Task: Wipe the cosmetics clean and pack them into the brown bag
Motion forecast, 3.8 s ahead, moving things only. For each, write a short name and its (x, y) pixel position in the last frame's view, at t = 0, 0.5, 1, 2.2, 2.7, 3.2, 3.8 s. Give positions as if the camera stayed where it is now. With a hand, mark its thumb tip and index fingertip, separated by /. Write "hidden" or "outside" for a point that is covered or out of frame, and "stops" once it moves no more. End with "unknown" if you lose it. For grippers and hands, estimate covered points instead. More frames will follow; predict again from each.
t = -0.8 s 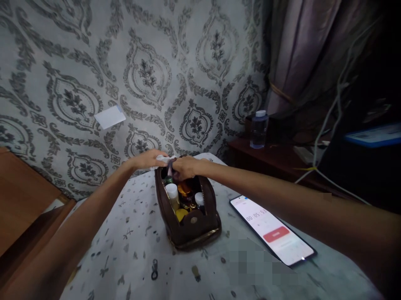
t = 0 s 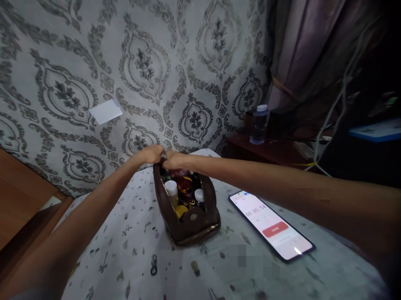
white wipe: (163, 155) (167, 155) (150, 155) (154, 154) (158, 153) (160, 154) (165, 155)
left hand: (159, 160)/(160, 161) (166, 161)/(166, 159) (157, 153)/(160, 155) (159, 154)/(162, 156) (162, 158)/(162, 161) (164, 158)/(163, 162) (167, 162)/(162, 164)

